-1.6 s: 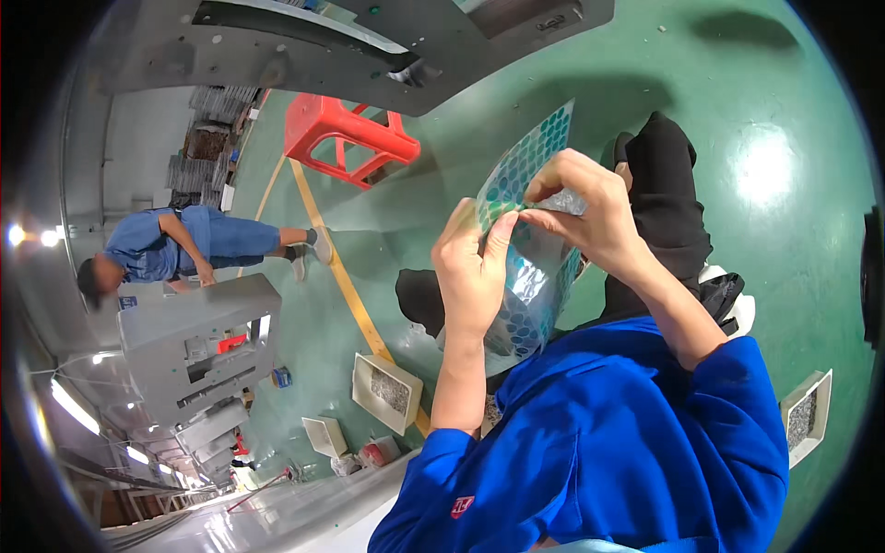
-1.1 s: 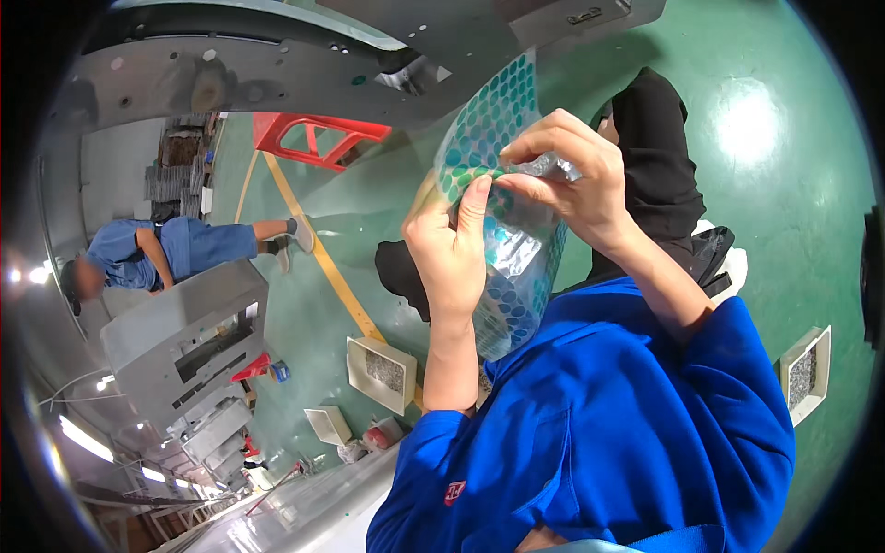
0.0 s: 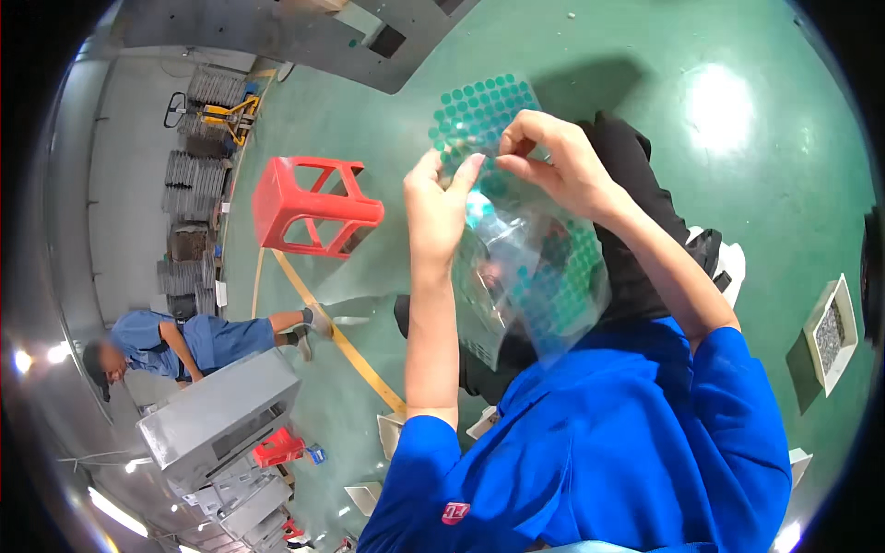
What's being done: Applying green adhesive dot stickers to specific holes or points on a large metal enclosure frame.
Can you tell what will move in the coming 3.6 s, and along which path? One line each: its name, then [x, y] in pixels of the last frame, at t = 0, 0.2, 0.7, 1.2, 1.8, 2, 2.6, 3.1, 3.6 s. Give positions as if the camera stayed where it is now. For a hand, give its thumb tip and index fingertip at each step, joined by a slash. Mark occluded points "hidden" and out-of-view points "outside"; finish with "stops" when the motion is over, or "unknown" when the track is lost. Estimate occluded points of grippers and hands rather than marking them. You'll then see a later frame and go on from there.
clear sheet of green dot stickers: [509, 207] [470, 132] [457, 121] [584, 263] [600, 310] [584, 306] [594, 303] [616, 300] [638, 291]
gray metal enclosure frame: [332, 28] [332, 28] outside [429, 97] [450, 119] [425, 115] [450, 98] [450, 27] outside
green dot sticker: [496, 158] [530, 69] [553, 26] [635, 90] [673, 106] [662, 99] [650, 92] [669, 108] hidden
left hand: [478, 159]/[465, 140] [454, 84]/[400, 45] [474, 80]/[443, 51] [576, 256]/[531, 179] [593, 320]/[527, 196] [578, 311]/[508, 191] [592, 294]/[541, 181] [616, 293]/[585, 188] [649, 257]/[620, 149]
right hand: [503, 162]/[511, 150] [534, 70]/[536, 72] [555, 24]/[555, 30] [642, 97]/[641, 96] [681, 116]/[677, 114] [670, 108]/[667, 106] [659, 98]/[655, 100] [679, 106]/[689, 117] unknown

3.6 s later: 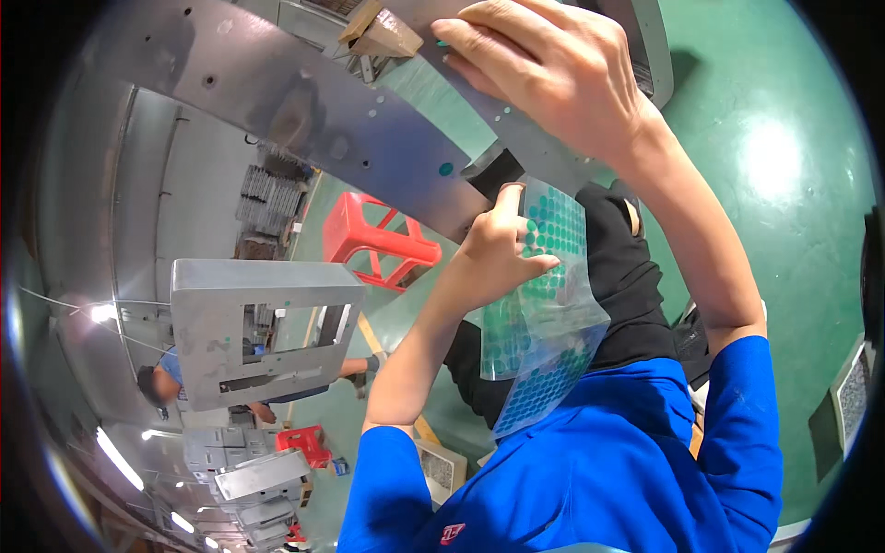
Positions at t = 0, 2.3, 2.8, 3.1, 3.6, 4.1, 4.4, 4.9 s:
clear sheet of green dot stickers: [542, 293] [589, 219] [528, 147] [536, 124] [541, 105] [543, 83] [544, 81] [540, 93]
gray metal enclosure frame: [387, 97] [492, 8] outside outside outside outside outside outside
green dot sticker: [441, 41] hidden [547, 93] [542, 31] outside outside outside outside
left hand: [552, 265]/[525, 183] [600, 118]/[573, 92] [541, 97]/[519, 55] [546, 90]/[518, 50] [550, 75]/[525, 31] [554, 61]/[532, 21] [553, 58]/[537, 14] [561, 69]/[542, 22]
right hand: [472, 46]/[469, 30] [603, 115]/[603, 109] [550, 95]/[563, 88] [542, 34]/[550, 31] outside outside outside outside

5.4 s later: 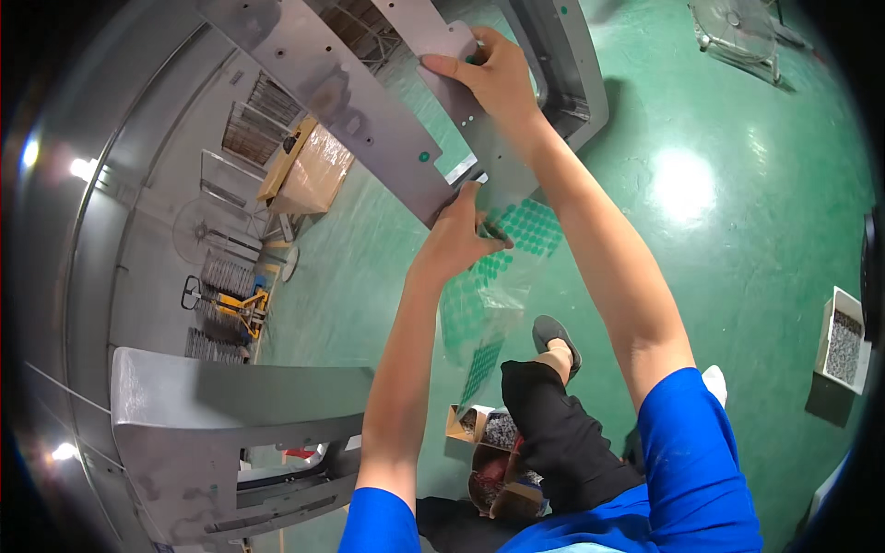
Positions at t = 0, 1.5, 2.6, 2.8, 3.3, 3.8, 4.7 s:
clear sheet of green dot stickers: [491, 283] [372, 486] outside [383, 535] outside outside outside
gray metal enclosure frame: [415, 90] [291, 419] [282, 498] [279, 482] [278, 467] [217, 461] [234, 406]
left hand: [507, 249]/[480, 185] [363, 462]/[353, 443] [371, 551]/[325, 503] [368, 531]/[322, 479] outside/[393, 512] [347, 533]/[326, 466] [351, 539]/[351, 496]
right hand: [426, 63]/[457, 43] [357, 235]/[357, 239] [371, 536]/[310, 497] [371, 502]/[317, 468] [369, 433]/[335, 411] [359, 470]/[323, 454] [347, 486]/[325, 462]

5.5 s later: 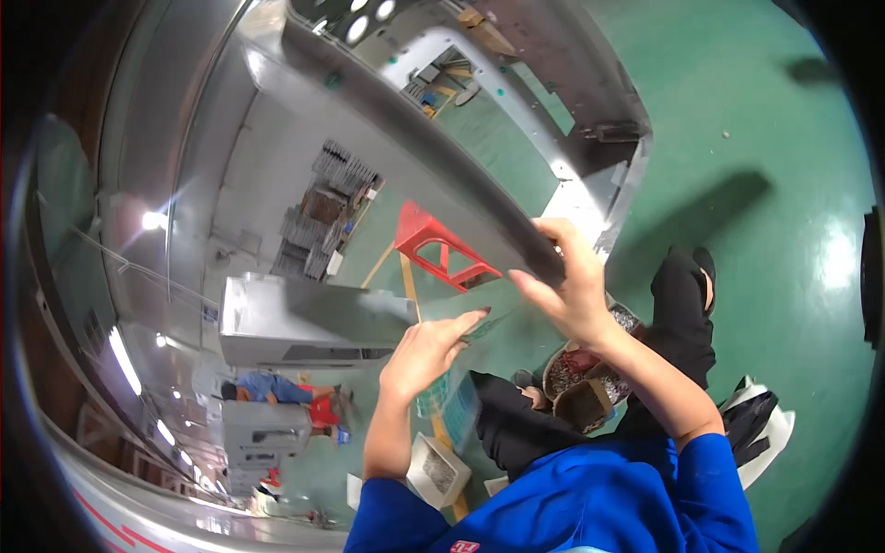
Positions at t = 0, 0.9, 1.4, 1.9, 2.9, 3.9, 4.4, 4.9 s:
clear sheet of green dot stickers: [449, 394] [478, 412] [464, 418] [464, 380] [402, 462] [384, 411] [386, 413] [402, 402]
gray metal enclosure frame: [463, 124] [650, 20] outside [648, 1] [648, 1] hidden hidden hidden
gray metal enclosure frame: [315, 321] [315, 321] [315, 321] [351, 315] [308, 352] [379, 319] [373, 301] [361, 292]
left hand: [464, 346]/[483, 311] [471, 395]/[461, 363] [437, 395]/[456, 393] [427, 323]/[396, 324] [370, 429]/[336, 426] [362, 372]/[355, 355] [367, 375]/[362, 358] [378, 367]/[360, 350]
right hand: [522, 269]/[533, 223] [771, 60]/[763, 49] [777, 61]/[776, 54] [612, 164]/[601, 145] [405, 417]/[387, 370] [423, 427]/[401, 373] [428, 435]/[402, 385] [442, 420]/[418, 370]

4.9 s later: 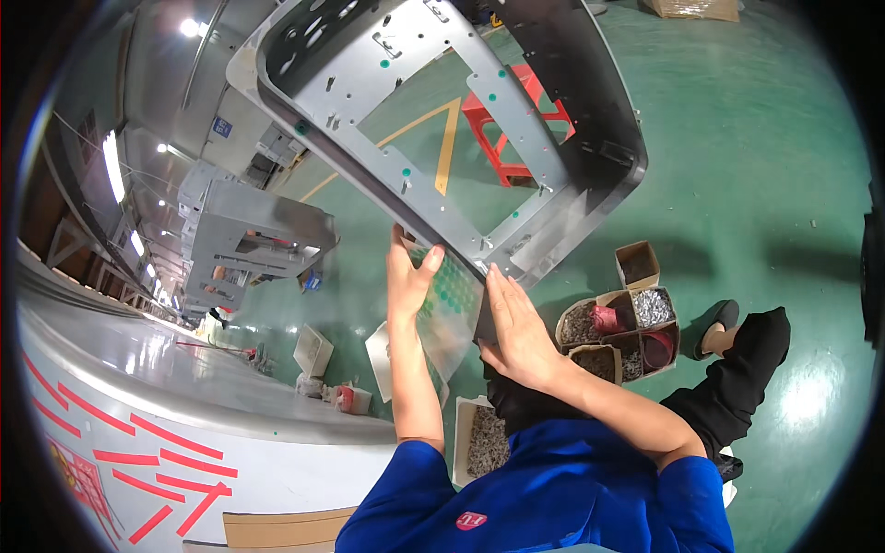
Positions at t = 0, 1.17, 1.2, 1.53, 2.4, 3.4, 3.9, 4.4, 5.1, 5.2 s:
clear sheet of green dot stickers: [449, 304] [519, 352] [522, 348] [529, 360] [515, 345] [548, 341] [582, 306] [460, 193] [382, 227] [380, 231]
gray metal enclosure frame: [442, 138] [497, 108] [509, 109] [606, 83] [754, 131] stops
gray metal enclosure frame: [256, 242] [256, 242] [256, 242] [256, 242] [256, 242] [256, 242] [256, 242] [256, 242] [302, 174] [298, 179]
left hand: [442, 248]/[413, 212] [497, 296]/[499, 314] [496, 297]/[499, 313] [509, 307]/[506, 311] [511, 287]/[505, 298] [546, 282]/[537, 273] [558, 313]/[556, 294] [429, 161]/[424, 175] [398, 154]/[389, 149] [399, 155]/[393, 151]
right hand: [488, 345]/[495, 274] [670, 282]/[710, 236] [679, 277]/[718, 233] [767, 250]/[789, 223] [755, 309]/[766, 302] [593, 325]/[600, 326] [615, 310]/[617, 288] [658, 349]/[656, 348] [658, 372]/[659, 370] [660, 373]/[661, 372]

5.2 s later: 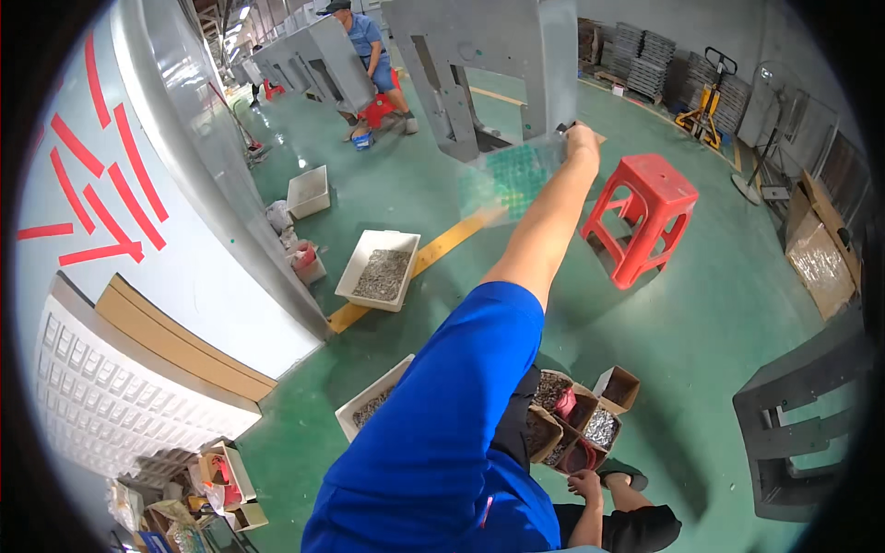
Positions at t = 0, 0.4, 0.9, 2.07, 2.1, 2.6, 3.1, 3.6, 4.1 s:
clear sheet of green dot stickers: [509, 180] [510, 196] [446, 332] [457, 272] [458, 273] [450, 275] [470, 281] [512, 305] [507, 337]
gray metal enclosure frame: [491, 72] [513, 85] [467, 129] [504, 137] [504, 138] [490, 139] [522, 164] [551, 167] [568, 119]
left hand: [588, 153]/[584, 144] [564, 176]/[563, 168] [497, 254]/[491, 226] [465, 234]/[480, 222] [464, 234]/[477, 222] [458, 233]/[465, 221] [477, 244]/[488, 232] [524, 264]/[535, 248] [555, 288]/[557, 257]

